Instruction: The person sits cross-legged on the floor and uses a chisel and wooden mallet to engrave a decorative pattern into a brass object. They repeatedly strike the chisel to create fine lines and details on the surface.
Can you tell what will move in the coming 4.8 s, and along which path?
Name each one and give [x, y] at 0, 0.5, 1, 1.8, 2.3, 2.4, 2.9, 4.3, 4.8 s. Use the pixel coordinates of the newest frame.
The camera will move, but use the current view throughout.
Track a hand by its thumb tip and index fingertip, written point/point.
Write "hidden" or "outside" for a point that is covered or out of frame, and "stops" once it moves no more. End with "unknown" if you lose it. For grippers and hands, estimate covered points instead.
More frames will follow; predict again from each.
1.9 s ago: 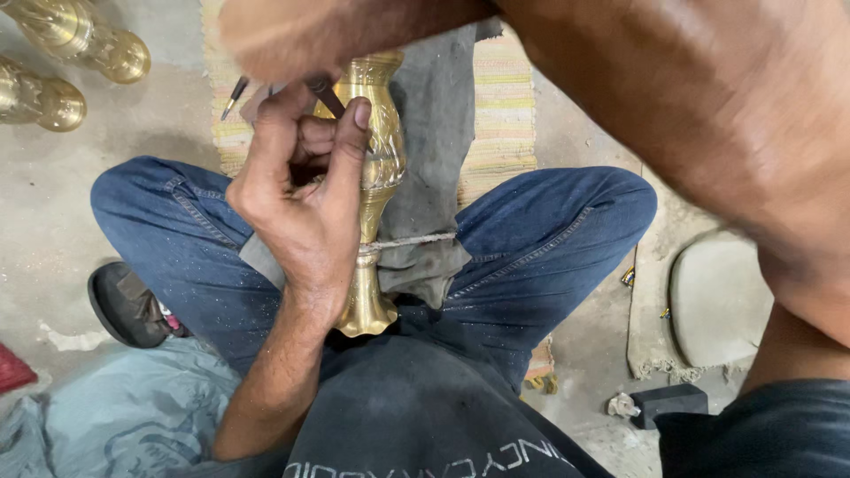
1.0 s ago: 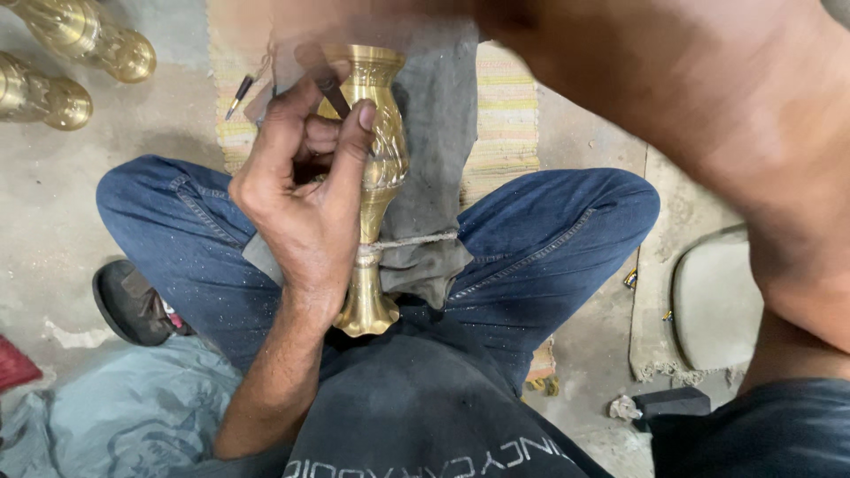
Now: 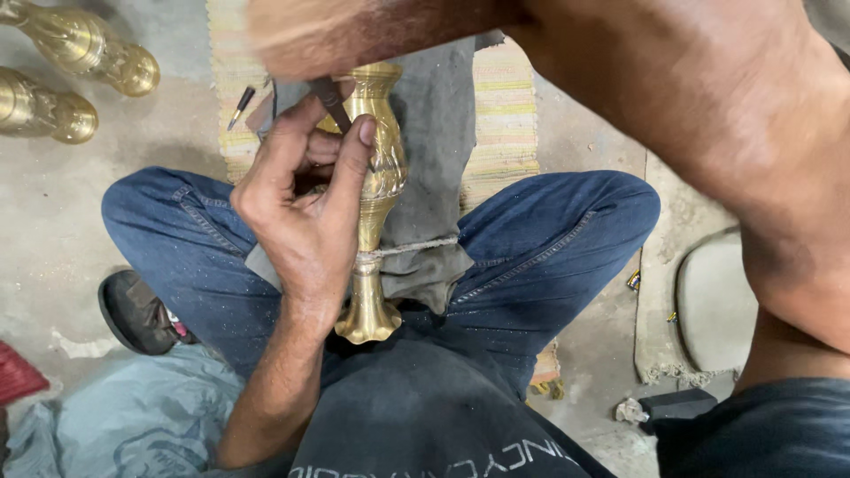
dark steel chisel: [339, 113] [275, 138] [329, 133] [340, 120] [348, 118] [345, 118] [349, 116] [334, 128] [334, 127]
wooden block mallet: [425, 20] [430, 14] [410, 23] [422, 23] [430, 23] outside [491, 1] [415, 55] [414, 50]
left hand: [362, 130]/[336, 104] [311, 134]/[281, 107] [361, 138]/[329, 146] [364, 127]/[334, 124] [369, 126]/[334, 107] [369, 128]/[336, 106] [370, 126]/[337, 116] [354, 134]/[322, 117] [356, 133]/[323, 116]
right hand: [533, 33]/[537, 5] [507, 44]/[537, 1] [502, 11]/outside unknown

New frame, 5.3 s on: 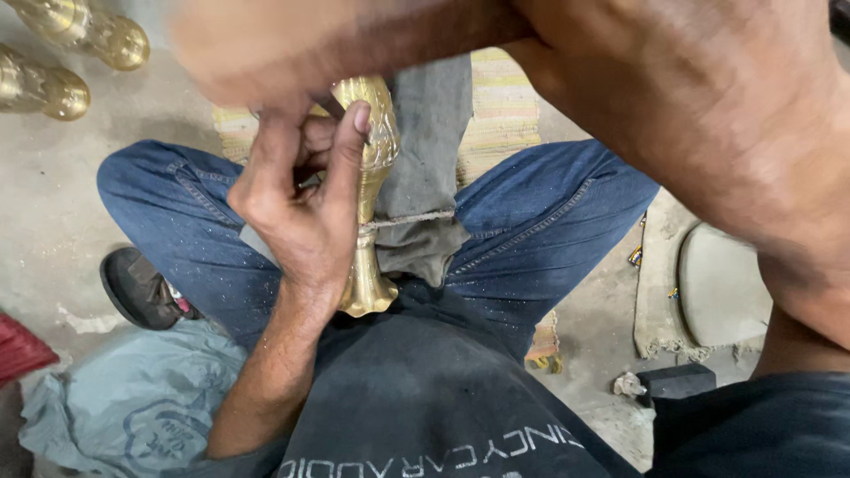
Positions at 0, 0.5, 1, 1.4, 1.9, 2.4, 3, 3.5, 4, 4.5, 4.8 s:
dark steel chisel: [332, 108] [345, 115] [340, 110] [326, 113] [325, 116] [335, 119] [338, 121] [340, 123] [338, 127] stops
wooden block mallet: [405, 27] [405, 28] [437, 17] [403, 41] [398, 48] [425, 51] [423, 59] [423, 52] [413, 53] [419, 60] [428, 72]
left hand: [359, 115]/[322, 98] [367, 122]/[331, 98] [367, 124]/[330, 97] [349, 125]/[312, 95] [350, 125]/[313, 104] [355, 128]/[320, 103] [357, 131]/[328, 111] [362, 130]/[328, 104] [359, 137]/[324, 104] [354, 134]/[328, 124] [357, 141]/[328, 112]
right hand: [529, 51]/[552, 20] [523, 48]/[549, 16] [510, 46]/[555, 38] [520, 59]/[553, 45] [520, 71]/[563, 42] [525, 79]/[565, 50] [512, 72]/[559, 53] [531, 65]/[565, 51] [547, 98]/[572, 76] [548, 97]/[585, 70] [553, 102]/[584, 77]

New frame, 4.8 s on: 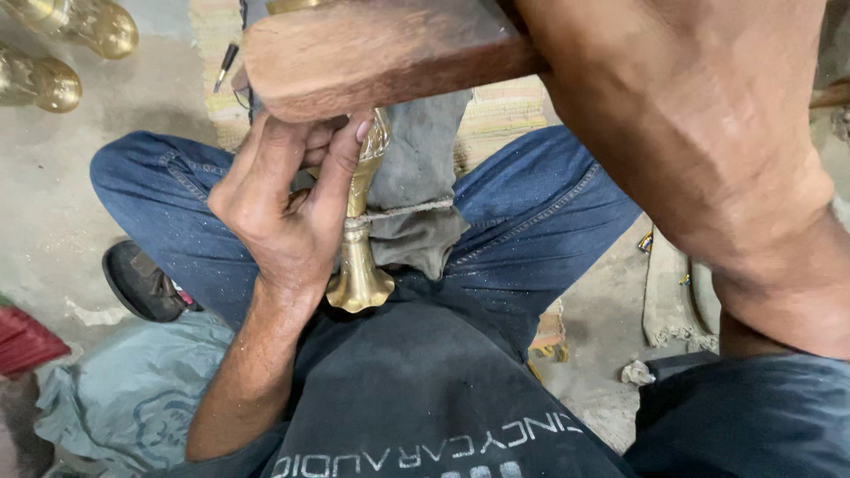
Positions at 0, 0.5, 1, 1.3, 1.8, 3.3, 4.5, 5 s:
wooden block mallet: [432, 50] [432, 42] [418, 82] [425, 30] [406, 64] [418, 78] [422, 60] [423, 73]
left hand: [360, 126]/[328, 96] [357, 120]/[327, 107] [347, 135]/[329, 124] [356, 142]/[330, 113] [353, 135]/[329, 123] [353, 142]/[328, 130] [363, 142]/[331, 120] [351, 152]/[329, 141]
right hand: [563, 80]/[597, 53] [564, 71]/[586, 47] [567, 81]/[584, 45] [573, 91]/[597, 62] [565, 95]/[585, 53] [570, 99]/[580, 56] [585, 92]/[582, 46] [599, 98]/[595, 53]

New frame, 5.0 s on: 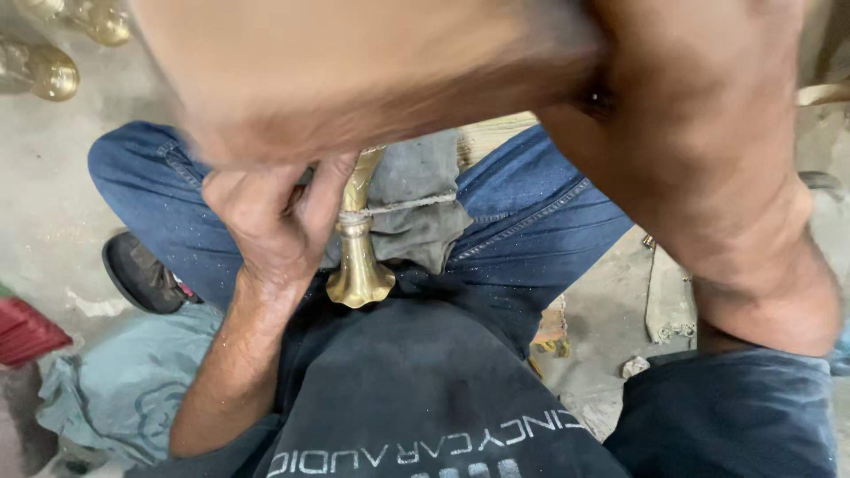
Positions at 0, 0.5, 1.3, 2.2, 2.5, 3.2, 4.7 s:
dark steel chisel: hidden hidden [373, 117] [371, 118] [373, 106] hidden [387, 98]
wooden block mallet: [425, 66] [423, 64] [513, 64] [493, 51] [531, 37] [489, 68] [601, 32]
left hand: [353, 146]/[330, 135] [356, 135]/[338, 121] [376, 139]/[360, 99] [381, 140]/[366, 99] [379, 137]/[367, 99] [388, 148]/[377, 103] [384, 144]/[376, 89]
right hand: [603, 91]/[599, 45] [614, 89]/[605, 39] [552, 91]/[558, 37] [555, 72]/[565, 10] [577, 98]/[570, 43] [555, 66]/[556, 36] [577, 79]/[584, 34]

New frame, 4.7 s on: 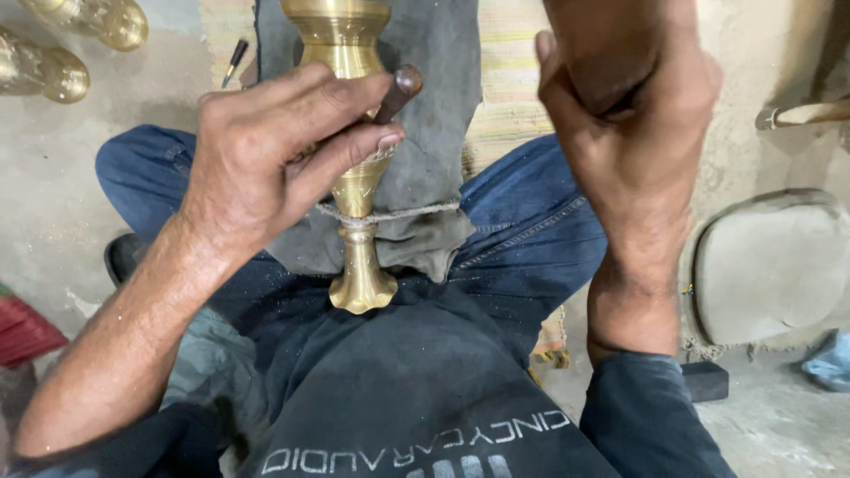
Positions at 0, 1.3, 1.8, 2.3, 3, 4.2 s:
wooden block mallet: [604, 46] [532, 48] [598, 48] [517, 38] [614, 42] [491, 55]
left hand: [387, 151]/[380, 97] [389, 145]/[377, 98] [383, 144]/[374, 90] [387, 128]/[378, 77] [394, 139]/[381, 86] [395, 136]/[383, 95]
right hand: [580, 92]/[588, 48] [552, 76]/[580, 26] [541, 65]/[590, 17] [554, 91]/[572, 6] [570, 86]/[584, 45] [545, 73]/[572, 40]

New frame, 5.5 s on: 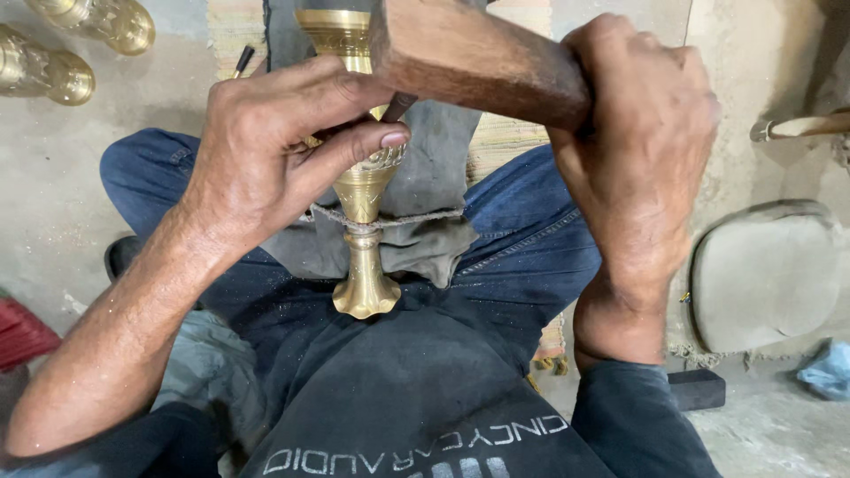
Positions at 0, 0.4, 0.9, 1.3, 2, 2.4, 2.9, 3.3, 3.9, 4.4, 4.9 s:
dark steel chisel: [396, 109] [390, 119] [199, 3] [272, 1] [303, 171] [303, 137] [249, 87] [274, 112] [378, 106] [341, 102] hidden
wooden block mallet: [498, 66] [489, 77] [408, 59] [423, 68] [456, 42] [426, 36] [376, 44] [383, 52] [482, 58] [444, 46] [433, 54]
engraved brass vase: [360, 167] [360, 167] [362, 160] [375, 153] [412, 149] [387, 146] [352, 142] [355, 149] [366, 149] stops
left hand: [394, 144]/[390, 93] [395, 145]/[398, 100] [224, 8]/outside [276, 11]/outside [309, 168]/[308, 149] [312, 139]/[304, 112] [265, 87]/[254, 57] [293, 116]/[278, 83] [391, 124]/[376, 79] [363, 119]/[331, 80] [364, 124]/[333, 102]
right hand: [552, 86]/[583, 55] [542, 89]/[569, 56] [396, 166]/[442, 33] [406, 164]/[445, 14] [436, 159]/[472, 9] [415, 153]/[438, 6] [369, 160]/outside [366, 164]/outside [472, 120]/[506, 70] [508, 89]/[509, 19] [541, 77]/[538, 26]

